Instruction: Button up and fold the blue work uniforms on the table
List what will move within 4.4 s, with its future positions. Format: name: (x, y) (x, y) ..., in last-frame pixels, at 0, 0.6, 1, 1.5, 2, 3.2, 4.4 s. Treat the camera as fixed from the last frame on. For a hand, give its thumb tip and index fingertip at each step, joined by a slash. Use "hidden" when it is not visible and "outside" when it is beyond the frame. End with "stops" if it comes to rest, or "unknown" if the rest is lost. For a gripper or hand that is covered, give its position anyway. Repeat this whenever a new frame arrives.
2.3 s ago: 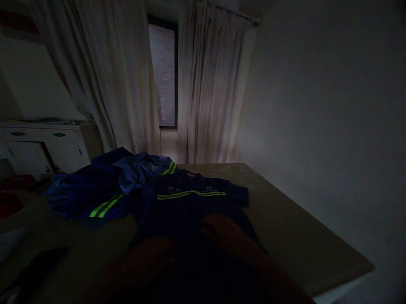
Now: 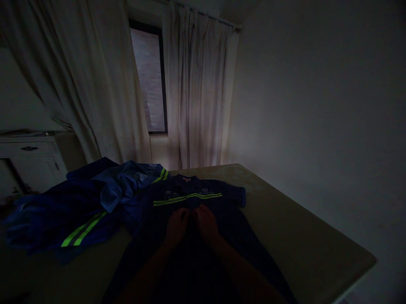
left hand: (187, 212)/(189, 213) (186, 211)/(188, 212) (187, 213)/(189, 214) (188, 212)/(190, 213) (189, 213)/(191, 214) (187, 221)/(191, 220) (192, 224)/(190, 232)
right hand: (193, 214)/(192, 216) (192, 215)/(191, 216) (191, 215)/(189, 219) (192, 213)/(191, 216) (192, 215)/(192, 217) (197, 242)/(197, 240) (193, 233)/(200, 234)

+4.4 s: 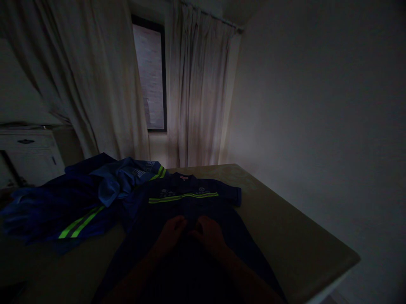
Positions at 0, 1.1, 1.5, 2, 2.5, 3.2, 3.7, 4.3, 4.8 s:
left hand: (187, 220)/(185, 228) (199, 253)/(194, 266) (195, 249)/(200, 257) (202, 281)/(211, 254) (202, 288)/(204, 244) (187, 210)/(188, 202) (191, 215)/(194, 206) (180, 218)/(185, 215) (184, 216)/(187, 216)
right hand: (188, 229)/(196, 230) (200, 273)/(195, 278) (201, 271)/(206, 268) (223, 248)/(223, 243) (234, 254)/(233, 243) (231, 245)/(228, 242) (217, 256)/(215, 254) (186, 221)/(191, 215) (189, 225)/(189, 219)

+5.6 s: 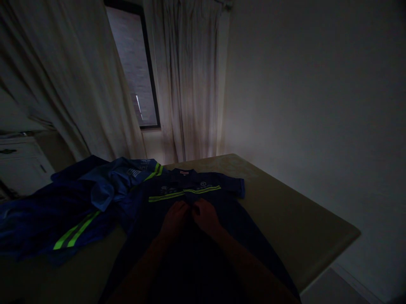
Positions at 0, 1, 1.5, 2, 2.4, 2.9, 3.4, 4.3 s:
left hand: (187, 210)/(190, 212) (187, 211)/(190, 213) (184, 211)/(188, 213) (189, 209)/(188, 204) (188, 213)/(191, 209) (188, 211)/(190, 204) (184, 208)/(187, 210) (190, 231)/(194, 232)
right hand: (193, 210)/(192, 209) (193, 211)/(193, 210) (194, 207)/(190, 210) (192, 212)/(191, 210) (194, 209)/(192, 207) (197, 202)/(193, 202) (194, 225)/(196, 223) (198, 227)/(197, 223)

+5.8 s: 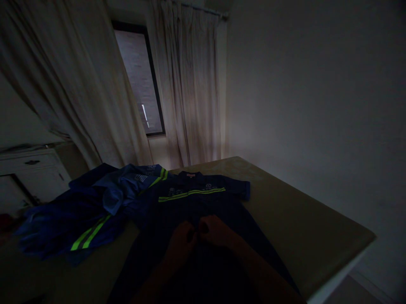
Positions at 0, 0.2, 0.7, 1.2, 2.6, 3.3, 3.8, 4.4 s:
navy work shirt with neon chest stripes: (198, 231) (198, 231) (198, 231) (198, 231) (199, 221) stops
left hand: (194, 232)/(195, 235) (193, 232)/(194, 236) (196, 233)/(197, 231) (194, 235)/(194, 233) (188, 220)/(195, 219) (205, 255)/(210, 253) stops
right hand: (201, 235)/(199, 232) (201, 236)/(198, 233) (200, 229)/(198, 228) (198, 232)/(197, 230) (202, 252)/(208, 242) (218, 248)/(213, 241) (219, 249)/(214, 246) (217, 252)/(215, 248)

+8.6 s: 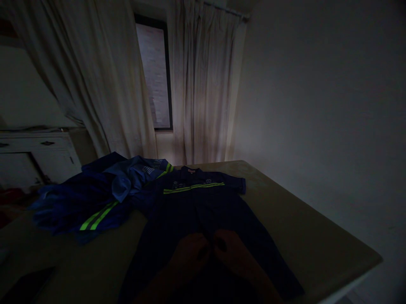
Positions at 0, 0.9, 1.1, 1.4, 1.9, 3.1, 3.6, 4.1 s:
left hand: (206, 252)/(210, 252) (205, 245)/(208, 246) (204, 244)/(208, 245) (202, 242)/(207, 244) (210, 244)/(210, 239) (205, 249)/(206, 251) (206, 250)/(208, 251) (207, 253)/(207, 250)

